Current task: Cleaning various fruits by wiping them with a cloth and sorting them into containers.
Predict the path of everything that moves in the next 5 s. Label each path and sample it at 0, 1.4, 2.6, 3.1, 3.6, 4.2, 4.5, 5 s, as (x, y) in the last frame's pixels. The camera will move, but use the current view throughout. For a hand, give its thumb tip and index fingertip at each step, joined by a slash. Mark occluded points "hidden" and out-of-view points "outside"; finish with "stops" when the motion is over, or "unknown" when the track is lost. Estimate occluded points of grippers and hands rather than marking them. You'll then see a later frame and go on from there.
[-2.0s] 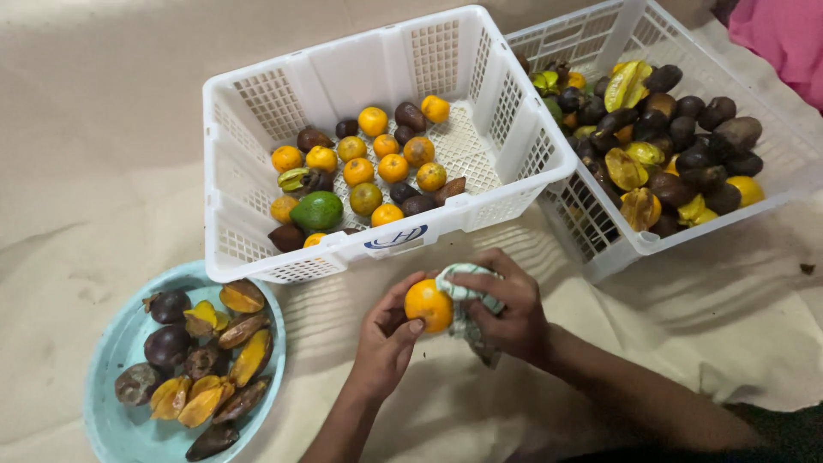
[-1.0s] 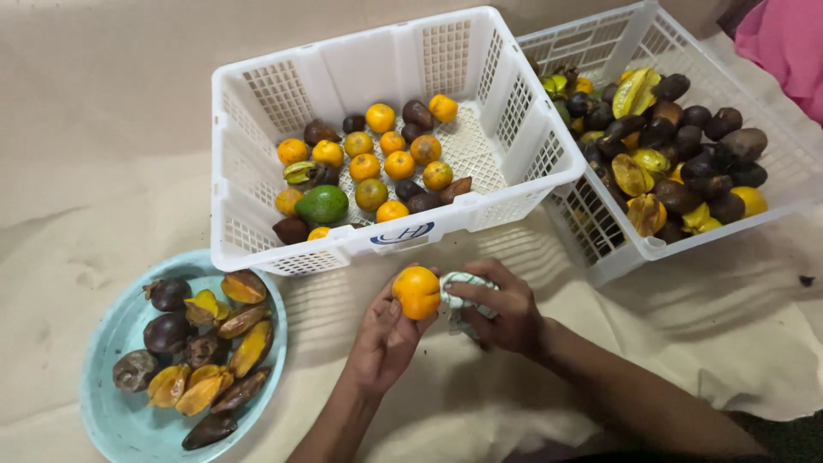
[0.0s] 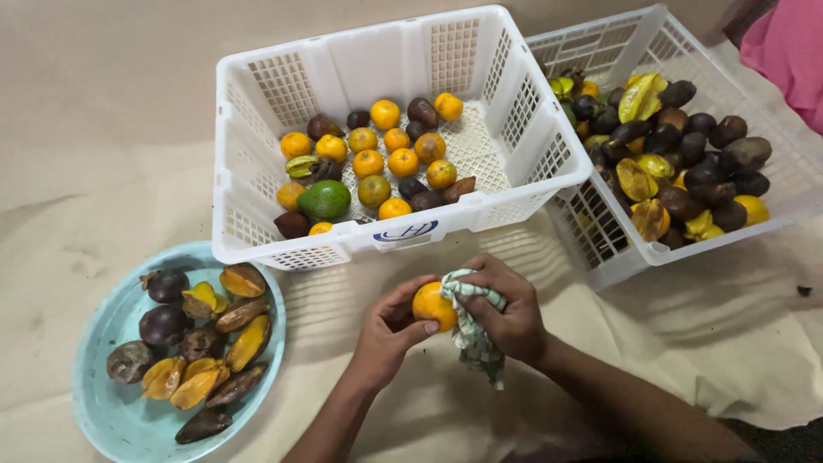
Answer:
large orange citrus fruit: (435, 306) (436, 293) (422, 282) (482, 144) (452, 197) (464, 133) (448, 131) (457, 134)
green and white checked cloth: (473, 315) (464, 317) (488, 307) stops
left hand: (440, 325)/(434, 281) (433, 317)/(419, 278) (427, 299)/(399, 276) (480, 334)/(464, 295) (481, 345)/(482, 306) (481, 342)/(481, 305) stops
right hand: (463, 294)/(450, 282) (461, 336)/(455, 310) (442, 320)/(433, 255) (472, 174)/(480, 118) (460, 209)/(467, 192) (468, 147)/(458, 128) (451, 145)/(453, 129) (472, 242)/(460, 205)

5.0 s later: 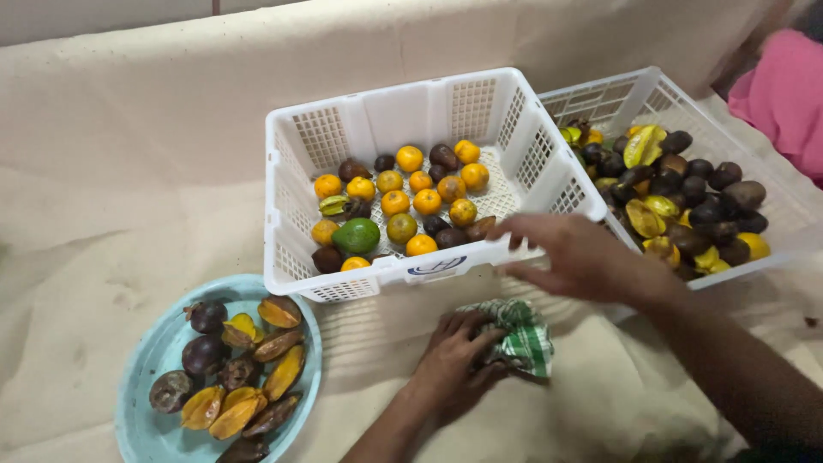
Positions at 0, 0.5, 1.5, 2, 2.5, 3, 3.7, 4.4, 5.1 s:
small yellow-orange citrus fruit: (594, 136) (594, 136) (609, 115) (617, 104) (541, 267) (454, 300) (456, 303) (467, 314) (468, 312)
green and white checked cloth: (514, 336) (514, 336) (514, 336) (514, 336) (514, 336) (494, 339) (499, 314) (497, 308) (493, 323)
left hand: (511, 366)/(506, 331) (509, 365)/(506, 333) (501, 365)/(500, 339) (498, 367)/(497, 338) (493, 346)/(483, 313) (453, 308)/(448, 289) (452, 311)/(445, 285) (462, 323)/(461, 293) (469, 327)/(462, 295)
right hand: (502, 274)/(490, 240) (515, 361)/(488, 309) (582, 149)/(587, 147) (609, 114)/(625, 100) (529, 298)/(541, 247) (481, 344)/(473, 301) (502, 329)/(489, 313) (501, 304)/(493, 289) (499, 336)/(492, 320)

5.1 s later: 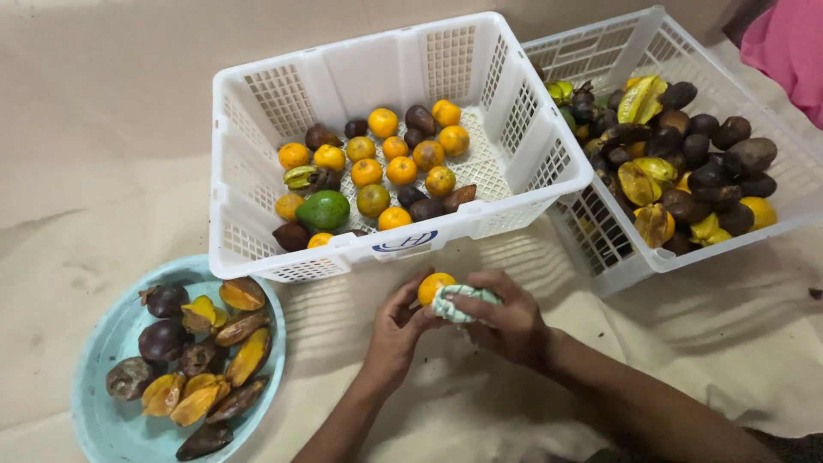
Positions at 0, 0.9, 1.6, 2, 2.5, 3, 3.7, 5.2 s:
small yellow-orange citrus fruit: (436, 291) (447, 310) (447, 303) (437, 308) (432, 301) (435, 299) (435, 300) (434, 312)
green and white checked cloth: (459, 304) (467, 298) (474, 303) (460, 316) (463, 315) (472, 302) (464, 304) (473, 314)
left hand: (435, 307)/(432, 271) (452, 327)/(444, 293) (451, 326)/(438, 287) (451, 331)/(429, 297) (441, 322)/(424, 288) (438, 320)/(422, 284) (435, 317)/(432, 282) (438, 335)/(426, 292)
right hand: (464, 317)/(457, 300) (460, 293)/(454, 278) (462, 272)/(457, 263) (452, 329)/(446, 310) (458, 321)/(452, 298) (473, 295)/(467, 280) (461, 310)/(455, 290) (467, 290)/(461, 287)

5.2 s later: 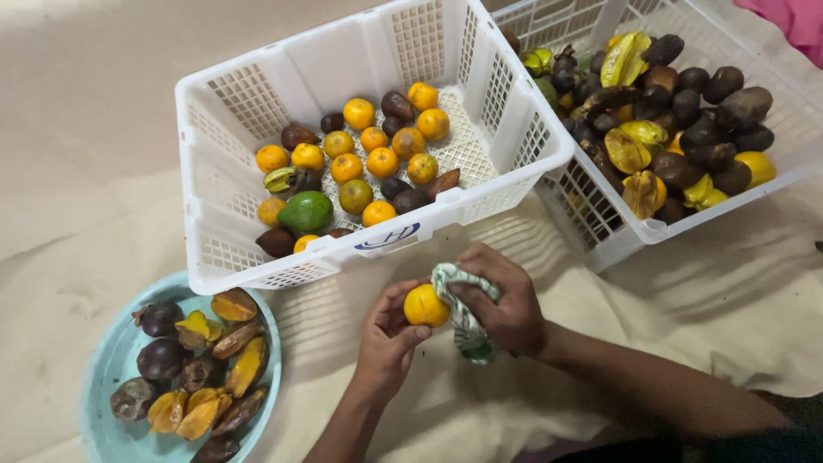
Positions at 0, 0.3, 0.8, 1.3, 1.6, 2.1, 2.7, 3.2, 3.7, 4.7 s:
green and white checked cloth: (464, 306) (458, 309) (460, 308) (460, 306) (435, 315) (441, 321) (420, 334) (418, 332) (407, 335) (421, 331)
left hand: (431, 330)/(416, 287) (429, 341)/(426, 292) (433, 326)/(424, 283) (434, 341)/(425, 294) (433, 326)/(426, 278) (428, 320)/(422, 274) (440, 322)/(429, 277) (438, 316)/(424, 277) (433, 316)/(422, 274) (419, 310)/(420, 284)
right hand: (453, 283)/(448, 280) (452, 285)/(446, 284) (451, 283)/(442, 278) (455, 286)/(445, 273) (457, 324)/(446, 304) (455, 312)/(446, 294) (449, 298)/(447, 282) (449, 287)/(443, 277) (452, 307)/(444, 292) (451, 324)/(439, 305)

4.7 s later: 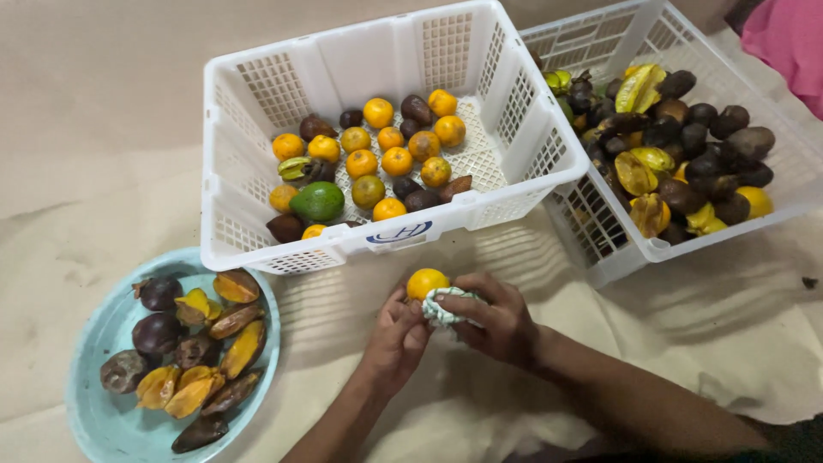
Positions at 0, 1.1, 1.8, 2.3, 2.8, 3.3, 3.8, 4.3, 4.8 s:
small yellow-orange citrus fruit: (428, 287) (412, 281) (438, 276) (427, 287) (435, 289) (450, 248) (456, 154) stops
green and white checked cloth: (449, 306) (445, 329) stops
left hand: (421, 305)/(423, 281) (427, 301)/(400, 265) (413, 294)/(413, 264) (428, 306)/(411, 280) (431, 313)/(416, 273) (452, 322)/(417, 280) (470, 351)/(478, 315) (469, 347)/(477, 312) (454, 339)/(464, 313)
right hand: (454, 319)/(443, 301) (447, 294)/(438, 266) (442, 303)/(442, 263) (447, 317)/(438, 261) (444, 316)/(438, 267) (454, 280)/(446, 222) (470, 163)/(444, 150) (440, 132)/(429, 112) (485, 330)/(451, 294)

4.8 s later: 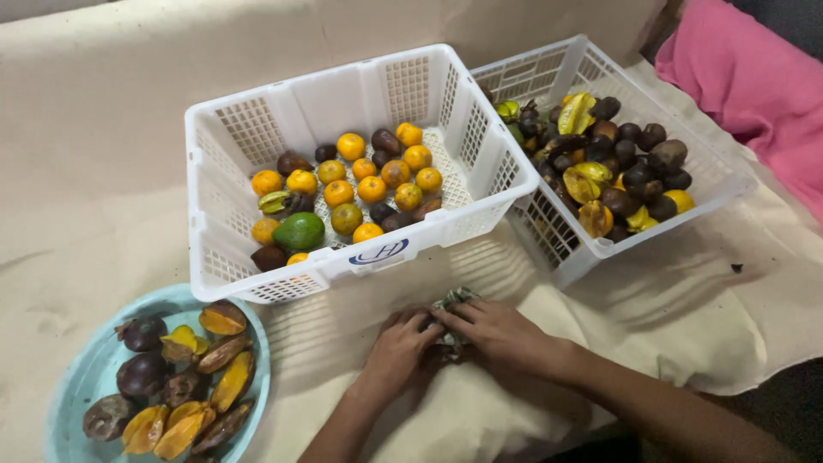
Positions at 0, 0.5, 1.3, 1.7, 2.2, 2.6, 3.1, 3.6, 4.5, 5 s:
green and white checked cloth: (453, 316) (453, 316) (453, 316) (453, 316) (453, 316) (453, 316) (453, 316) (453, 316) (453, 316) (411, 357)
green avocado: (514, 134) (514, 134) (506, 126) (552, 117) (411, 282) (409, 286) (414, 299) (410, 293) (415, 296) (393, 292)
left hand: (440, 353)/(446, 327) (440, 352)/(452, 326) (442, 353)/(453, 325) (459, 356)/(454, 310) (412, 299)/(387, 274) (412, 294)/(391, 267) (425, 315)/(403, 292) (428, 306)/(398, 266) (423, 321)/(397, 284) (400, 311)/(376, 282)
right hand: (468, 341)/(432, 309) (529, 129)/(519, 118) (497, 155)/(500, 106) (528, 153)/(580, 79) (422, 278)/(414, 253) (419, 289)/(417, 269) (417, 315)/(414, 273) (426, 313)/(418, 262) (435, 289)/(420, 268) (424, 347)/(430, 321)

